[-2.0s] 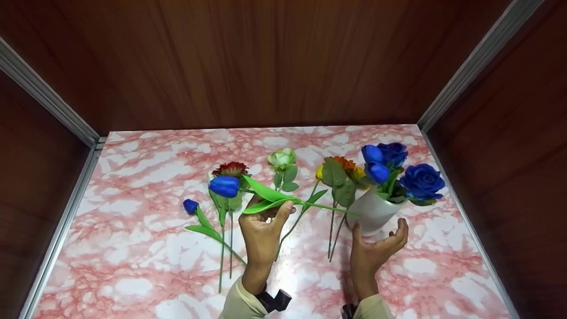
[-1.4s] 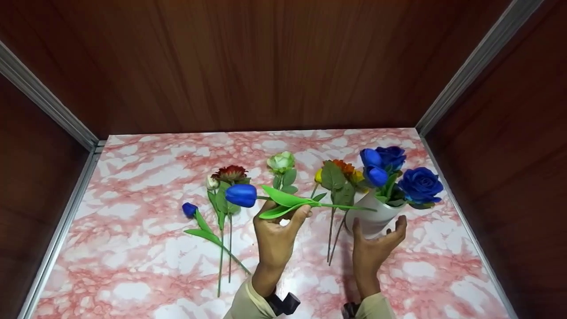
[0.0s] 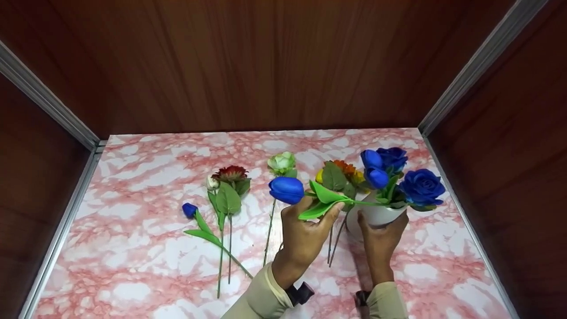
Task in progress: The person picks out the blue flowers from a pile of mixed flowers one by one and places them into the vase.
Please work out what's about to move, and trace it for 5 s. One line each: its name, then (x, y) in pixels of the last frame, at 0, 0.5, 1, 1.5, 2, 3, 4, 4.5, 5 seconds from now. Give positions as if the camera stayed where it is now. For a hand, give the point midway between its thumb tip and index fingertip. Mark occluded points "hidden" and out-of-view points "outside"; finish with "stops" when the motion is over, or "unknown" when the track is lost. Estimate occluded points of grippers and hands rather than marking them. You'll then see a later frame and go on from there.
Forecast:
blue tulip with green leaves: (286, 190) (296, 185) (309, 180) (319, 176) (326, 177) (347, 182) (373, 183) (380, 181) (384, 179)
left hand: (344, 195) (349, 196) (353, 196) (358, 196) (361, 196) (374, 197) (383, 199) (385, 199) (390, 193)

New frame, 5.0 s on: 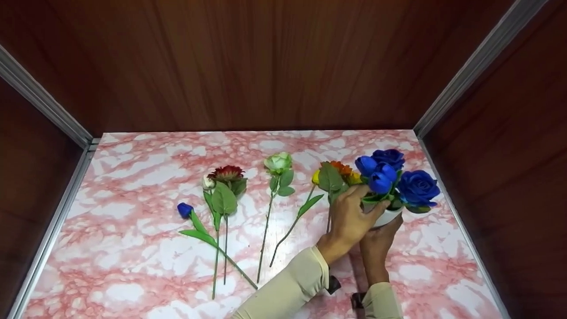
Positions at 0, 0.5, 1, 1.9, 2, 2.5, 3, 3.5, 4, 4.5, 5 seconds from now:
left hand: (386, 195) (388, 196) (387, 198) (345, 205) (342, 206) (333, 209) (319, 216) (297, 220) (254, 219) (219, 228) (216, 235)
right hand: (384, 205) (385, 207) (385, 207) (380, 207) (379, 207) (378, 227) (352, 236) (331, 238) (305, 241) (275, 257) (258, 265)

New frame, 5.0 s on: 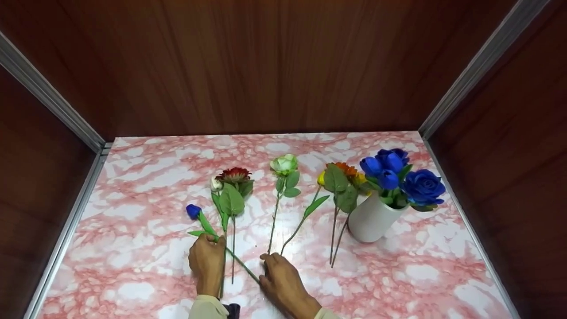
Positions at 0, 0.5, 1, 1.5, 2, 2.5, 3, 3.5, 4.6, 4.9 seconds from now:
blue tulip with green leaves: (193, 211) (192, 212) (184, 201) (194, 188) (204, 187) (215, 184) (226, 183) (227, 184) (268, 179) (275, 175)
left hand: (224, 235) (224, 239) (223, 229) (231, 215) (242, 210) (257, 205) (269, 202) (278, 199) (326, 189) (334, 184)
right hand: (265, 264) (260, 275) (261, 268) (272, 263) (287, 258) (310, 249) (337, 239) (355, 235) (383, 228) (386, 227)

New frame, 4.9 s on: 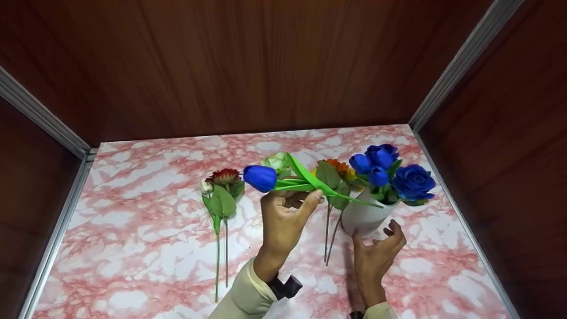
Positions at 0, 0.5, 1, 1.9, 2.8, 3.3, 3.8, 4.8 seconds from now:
blue tulip with green leaves: (260, 178) (279, 176) (308, 179) (345, 182) (366, 191) (379, 195) (377, 188) (387, 196)
left hand: (323, 184) (338, 183) (350, 184) (367, 192) (373, 201) (386, 202) (388, 192) (387, 196)
right hand: (379, 223) (380, 220) (380, 216) (374, 203) (378, 203) stops

